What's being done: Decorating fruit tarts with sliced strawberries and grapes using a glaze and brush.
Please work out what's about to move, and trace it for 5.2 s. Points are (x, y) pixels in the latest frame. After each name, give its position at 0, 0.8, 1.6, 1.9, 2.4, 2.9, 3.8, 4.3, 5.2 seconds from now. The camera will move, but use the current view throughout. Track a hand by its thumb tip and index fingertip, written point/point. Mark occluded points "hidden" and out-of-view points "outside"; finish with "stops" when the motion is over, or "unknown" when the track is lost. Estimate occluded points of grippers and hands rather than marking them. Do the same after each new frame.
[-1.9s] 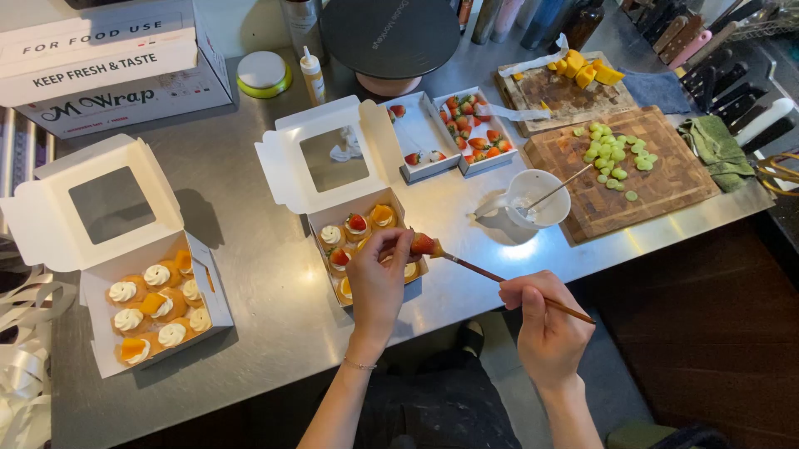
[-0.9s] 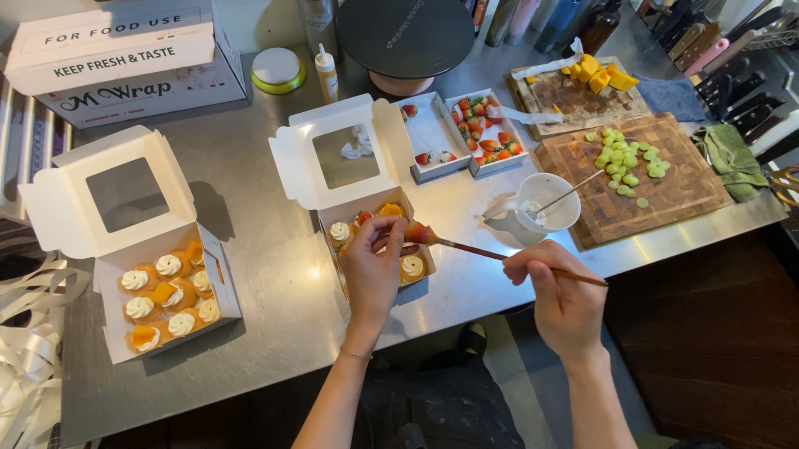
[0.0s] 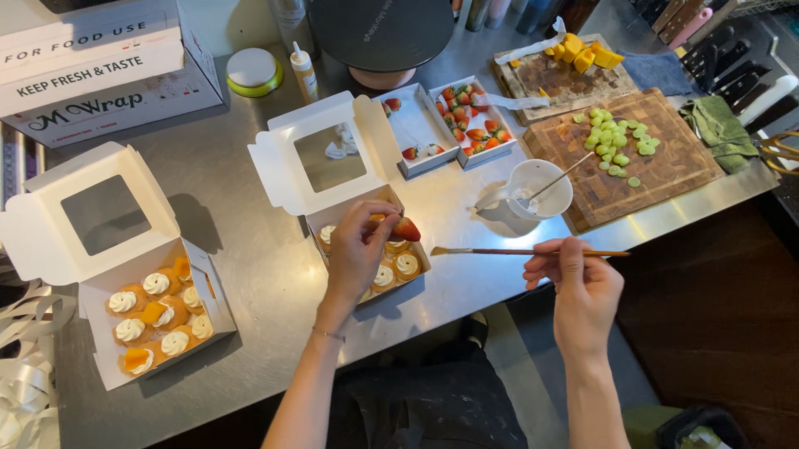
wooden-handled glaze brush: (529, 252) (597, 262) (561, 198) (601, 167) (644, 114) (612, 137) (556, 50) (509, 57) (446, 158)
small red strawberry: (406, 229) (404, 259) hidden hidden (401, 236) stops
small red strawberry: (409, 153) (409, 153) hidden hidden (430, 123) (415, 156) stops
small red strawberry: (393, 104) (393, 104) (393, 104) (393, 104) (393, 104) (395, 101) (441, 105) (507, 132) outside
left hand: (399, 213)/(400, 212) (411, 248)/(410, 248) (430, 127)/(430, 120) (434, 157)/(411, 160) (446, 120)/(432, 105) (394, 118)/(401, 99) (442, 108)/(430, 104) (514, 148)/(496, 125) outside
right hand: (574, 236)/(536, 251) (644, 260)/(610, 263) (565, 195)/(559, 198) (615, 162)/(602, 171) (685, 100)/(655, 114) (635, 119)/(615, 138) (613, 41)/(580, 48) (572, 51)/(540, 58) (481, 133)/(466, 149)

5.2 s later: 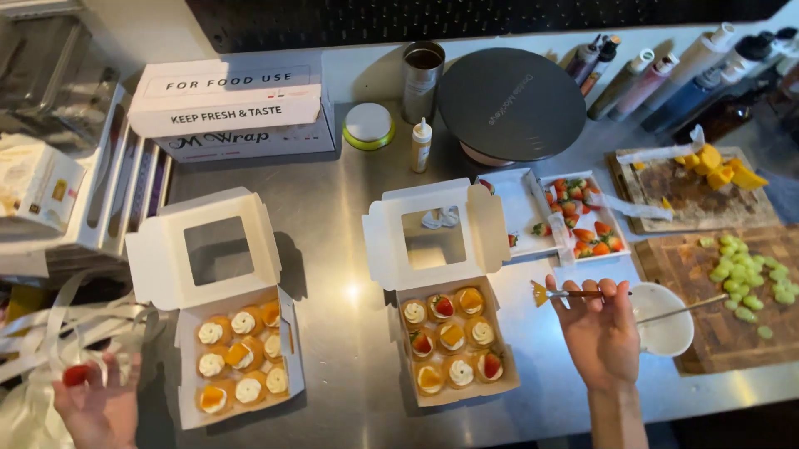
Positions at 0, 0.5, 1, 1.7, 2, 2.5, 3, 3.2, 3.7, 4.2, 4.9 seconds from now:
wooden-handled glaze brush: (581, 294) (496, 441) (480, 398) (510, 372) (523, 311) (434, 257) (505, 323) (501, 325) (494, 321) (472, 335) (460, 295)
small red strawberry: (77, 374) (168, 328) (263, 320) (277, 276) (402, 311) (439, 311) (413, 286) (412, 282) (403, 275) (391, 270) (373, 271)
white windowed box of tarts: (237, 355) (252, 351) (348, 344) (378, 308) stops
white windowed box of tarts: (452, 335) (452, 335) (449, 325) (467, 294) stops
left hand: (54, 382)/(77, 373) (162, 326)/(188, 322) (251, 324)/(269, 317) (272, 287)/(272, 276) (389, 323)/(384, 299) (427, 324)/(424, 300) (403, 283)/(403, 281) (403, 278)/(405, 276) (392, 269)/(393, 266) (378, 261)/(380, 264) (361, 261)/(363, 262)
right hand: (628, 280)/(611, 296) (533, 413)/(524, 425) (516, 377)/(505, 391) (538, 352)/(527, 366) (572, 311)/(555, 318) (502, 268)/(469, 269) (548, 332)/(517, 328) (531, 331)/(506, 328) (513, 328)/(495, 320) (475, 349)/(462, 332) (479, 295)/(461, 296)

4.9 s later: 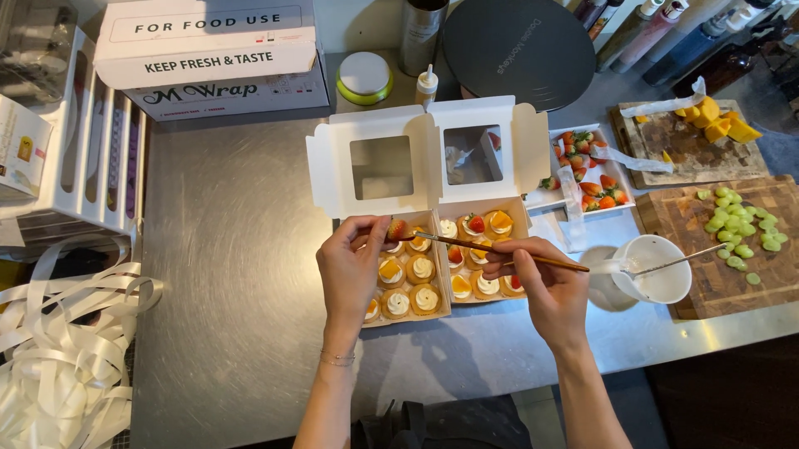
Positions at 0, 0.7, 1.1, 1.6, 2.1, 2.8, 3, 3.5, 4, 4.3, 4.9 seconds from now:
wooden-handled glaze brush: (496, 251) (554, 274) (606, 298) (718, 297) (694, 287) outside outside outside outside outside outside
small red strawberry: (399, 231) (387, 244) stops
orange-red strawberry: hidden hidden hidden hidden hidden (655, 175) (689, 203) hidden hidden hidden hidden
clear plastic tape strip: (632, 161) (632, 161) (632, 161) (632, 161) (632, 161) (632, 161) (632, 161) (632, 161) (635, 146) (612, 78) (612, 78)
left hand: (388, 221)/(387, 223) (384, 233)/(381, 237) (386, 229)/(381, 234) (390, 227)/(387, 226) (606, 180)/(612, 172) (645, 176)/(645, 164) (699, 213)/(675, 191) (622, 201)/(618, 186) (632, 117)/(632, 115) (612, 111)/(614, 86) (578, 160)/(573, 144)
right hand: (516, 251)/(495, 252) (572, 271)/(550, 266) (627, 302)/(610, 294) (734, 302)/(722, 300) (701, 289)/(690, 290) outside outside outside outside outside outside

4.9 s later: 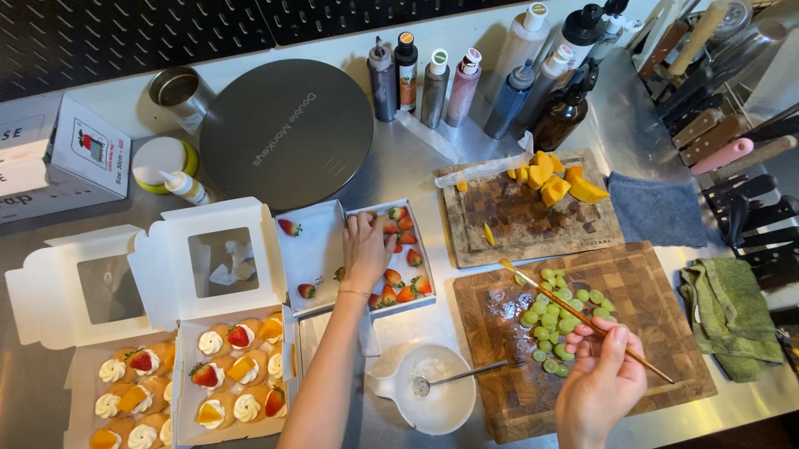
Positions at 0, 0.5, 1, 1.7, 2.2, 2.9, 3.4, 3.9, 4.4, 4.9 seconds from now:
wooden-handled glaze brush: (587, 322) (575, 344) (572, 340) (558, 324) (552, 344) (554, 384) (562, 369) (561, 363) (480, 400) (608, 410)
small red strawberry: (306, 291) (306, 291) (306, 291) hidden hidden (356, 277) (344, 275) stops
small red strawberry: hidden hidden hidden hidden hidden hidden hidden (372, 299) (405, 407) (356, 337)
left hand: (392, 237)/(386, 219) (399, 293)/(383, 278) (365, 246)/(365, 226) (343, 269)/(323, 245) (319, 289)/(319, 279) (368, 279)/(349, 267) (363, 300)/(375, 282) (363, 312)/(369, 277) (399, 427)/(394, 379) (312, 288)/(313, 274)
right hand: (621, 331)/(598, 324) (614, 348)/(590, 339) (613, 343)/(592, 335) (598, 328)/(580, 322) (593, 340)/(571, 336) (595, 377)/(573, 366) (601, 367)/(578, 358) (605, 363)/(579, 352) (538, 383)/(512, 372) (652, 404)/(623, 389)

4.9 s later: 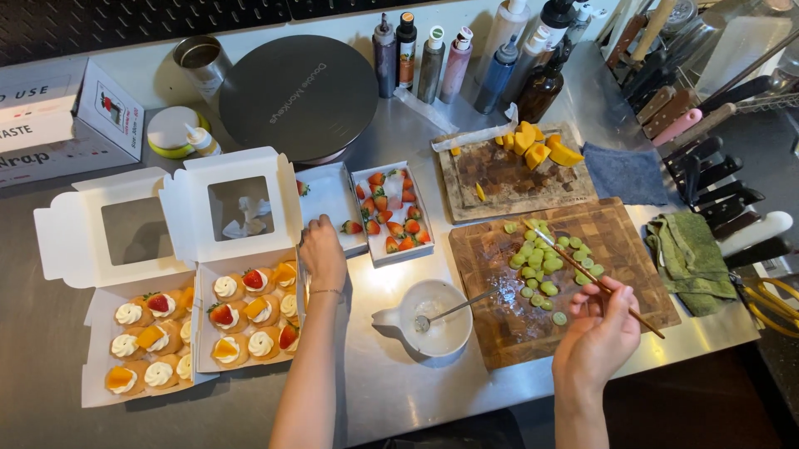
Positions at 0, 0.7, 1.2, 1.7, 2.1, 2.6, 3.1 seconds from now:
wooden-handled glaze brush: (595, 281) (514, 243) (478, 337) stops
small red strawberry: (375, 258) (333, 236) stops
left hand: (325, 239)/(326, 225) (384, 221)/(379, 229) (363, 313)/(348, 286) (388, 241)/(382, 230) (382, 203)/(380, 200) (476, 443)/(475, 421) outside
right hand: (630, 288)/(606, 281) (533, 254)/(524, 248) (488, 360)/(498, 334) (548, 409)/(544, 402) (590, 382)/(584, 370) (506, 394)/(493, 392) outside

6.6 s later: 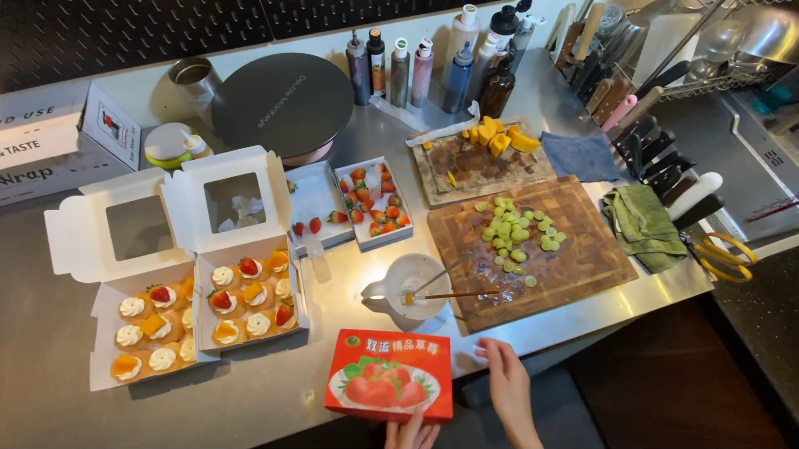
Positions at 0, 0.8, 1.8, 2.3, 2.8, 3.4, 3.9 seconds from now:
red strawberry box lid: (390, 373) (390, 328) (405, 335) (505, 404) (474, 416) (503, 421) (659, 207)
full carton of strawberries: (390, 389) (392, 342) stops
thin white cover sheet: hidden hidden hidden (390, 331) (427, 338) (520, 418) (663, 207)
left hand: (418, 411)/(412, 403) (417, 351)/(436, 368) (375, 384)/(349, 338) (383, 358)/(365, 326) (425, 390)/(423, 384) outside/(481, 442) unknown
right hand: (498, 346)/(487, 339) (442, 294)/(450, 288) (486, 343)/(464, 334) (535, 415)/(543, 399) (525, 411)/(518, 404) (539, 422)/(535, 422) (675, 207)/(710, 195)

